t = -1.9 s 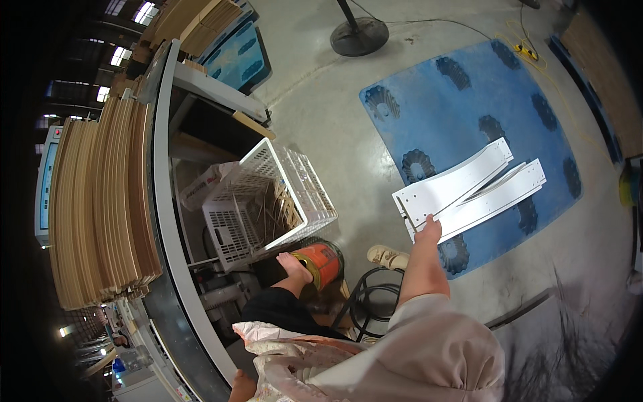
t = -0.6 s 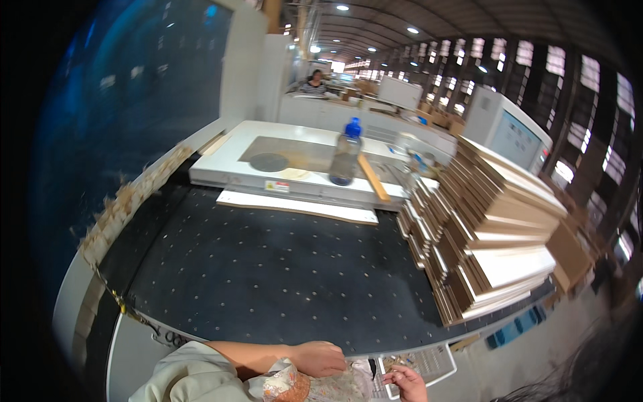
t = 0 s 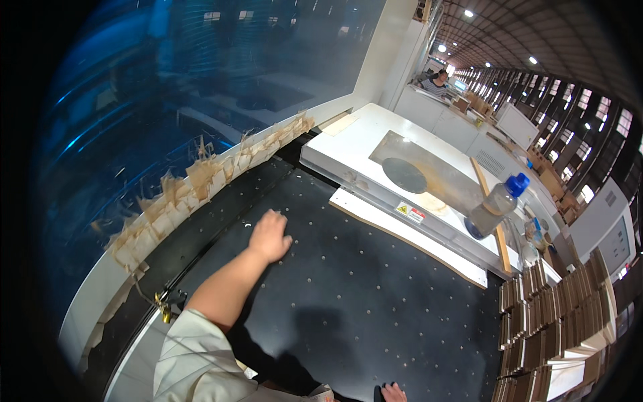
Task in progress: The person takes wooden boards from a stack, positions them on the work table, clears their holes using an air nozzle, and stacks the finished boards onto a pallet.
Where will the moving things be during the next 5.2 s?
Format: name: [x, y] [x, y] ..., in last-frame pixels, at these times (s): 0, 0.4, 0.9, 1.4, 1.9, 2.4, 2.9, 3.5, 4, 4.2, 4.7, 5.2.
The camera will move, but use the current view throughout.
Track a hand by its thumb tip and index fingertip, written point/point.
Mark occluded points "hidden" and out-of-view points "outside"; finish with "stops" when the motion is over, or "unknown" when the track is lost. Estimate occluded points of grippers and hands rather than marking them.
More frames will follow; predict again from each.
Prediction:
thin wooden strip: hidden hidden [291, 206] [385, 324] outside hidden hidden hidden outside outside hidden hidden
left hand: [292, 240]/[288, 221] [277, 172]/[261, 155] [328, 265]/[313, 232] outside outside outside outside outside outside/[377, 395] outside/[375, 397] [375, 354]/[396, 333] [355, 221]/[342, 202]
right hand: outside/[383, 388] outside/[384, 393] outside/[383, 389] [390, 365]/[400, 362] outside outside outside outside outside outside outside outside/[439, 401]

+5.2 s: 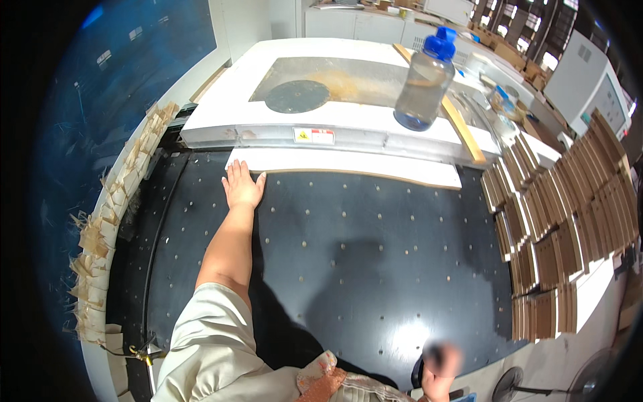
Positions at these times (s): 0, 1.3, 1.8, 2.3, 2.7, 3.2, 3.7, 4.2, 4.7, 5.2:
curved white board with holes: [344, 163] [341, 197] [336, 278] [333, 339] [332, 342] [333, 341] [334, 347] [380, 360] [353, 352] [318, 360]
left hand: [264, 176]/[243, 162] [302, 199]/[282, 184] [280, 275]/[261, 250] [274, 318]/[253, 291] [274, 320]/[254, 293] [271, 311]/[255, 285] [343, 333]/[331, 290] [342, 345]/[335, 303] [346, 347]/[338, 304] [353, 349]/[347, 306]
right hand: [433, 358]/[441, 349] [436, 350]/[441, 344] [430, 347]/[438, 339] [398, 332]/[406, 321] [394, 332]/[400, 323] [389, 333]/[398, 324] [388, 333]/[398, 322] [389, 350]/[400, 331] [605, 235]/[630, 221] [618, 208]/[626, 204]

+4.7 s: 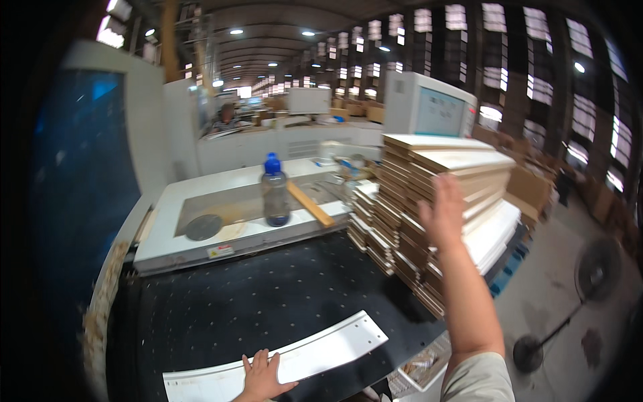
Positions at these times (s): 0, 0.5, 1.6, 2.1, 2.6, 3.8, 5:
curved white grooved board: [465, 158] [465, 159] [436, 172] [419, 191] [320, 252] [221, 338] [212, 299]
left hand: [296, 385]/[274, 357] [303, 385]/[282, 356] [320, 323]/[308, 289] [333, 202]/[354, 212] [189, 305]/[210, 280] [146, 370]/[153, 362] [234, 312]/[234, 305]
right hand: [421, 206]/[435, 179] [442, 178]/[448, 169] [390, 203]/[384, 195] [343, 254]/[328, 237] [447, 247]/[435, 237] [319, 336]/[313, 333] [391, 345]/[398, 335]

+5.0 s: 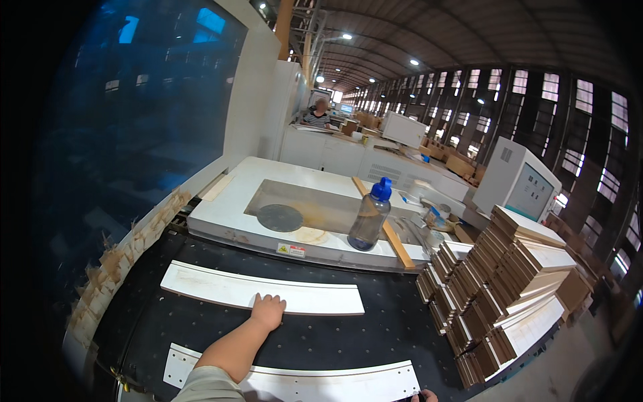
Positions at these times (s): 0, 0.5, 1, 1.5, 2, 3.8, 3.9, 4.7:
curved white grooved board: [261, 292] [270, 293] [262, 288] [257, 289] [257, 289] [238, 263] stops
left hand: [277, 313]/[280, 306] [275, 316]/[276, 302] [279, 313]/[281, 307] [278, 313]/[280, 307] [278, 312]/[268, 299] [243, 273]/[228, 268] [245, 276]/[230, 269] [257, 275]/[240, 268]
right hand: [416, 396]/[426, 389] [468, 319]/[485, 303] [441, 335]/[458, 313] [407, 401]/[417, 393] [404, 401]/[413, 394] outside stops

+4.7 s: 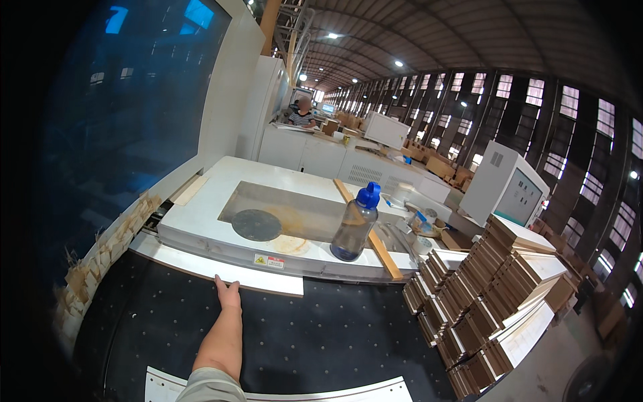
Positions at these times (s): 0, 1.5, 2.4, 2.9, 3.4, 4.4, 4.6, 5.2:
curved white board with holes: [281, 398] [280, 392] [280, 396] [282, 395] [285, 387] [281, 345] [280, 342] [279, 339]
curved white grooved board: [213, 269] [157, 256] stops
yellow air nozzle gun: hidden hidden hidden hidden hidden [113, 398] [108, 390] outside
left hand: [237, 283]/[218, 275] outside/[297, 385] outside/[302, 391] outside outside [123, 396]/[107, 382] [116, 383]/[104, 371] outside/[145, 392]
right hand: outside outside outside outside/[303, 380] [312, 396]/[310, 380] [292, 356]/[298, 340] [290, 355]/[296, 337] [286, 352]/[294, 334]

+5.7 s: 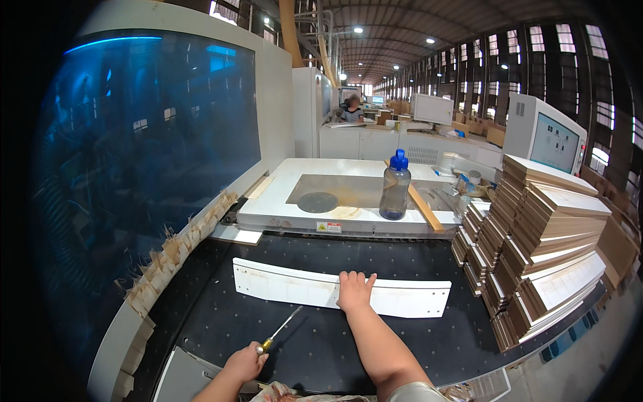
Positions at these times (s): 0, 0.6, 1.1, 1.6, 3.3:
yellow air nozzle gun: [264, 346] [275, 327] [232, 313] [227, 307] [225, 316]
left hand: [267, 356]/[257, 352] [274, 339]/[264, 335] [233, 324]/[224, 323] [230, 318]/[225, 318] [232, 331]/[225, 331]
right hand: [348, 287]/[346, 278] [347, 297]/[348, 275] [345, 304]/[348, 276] [346, 304]/[351, 275] unknown

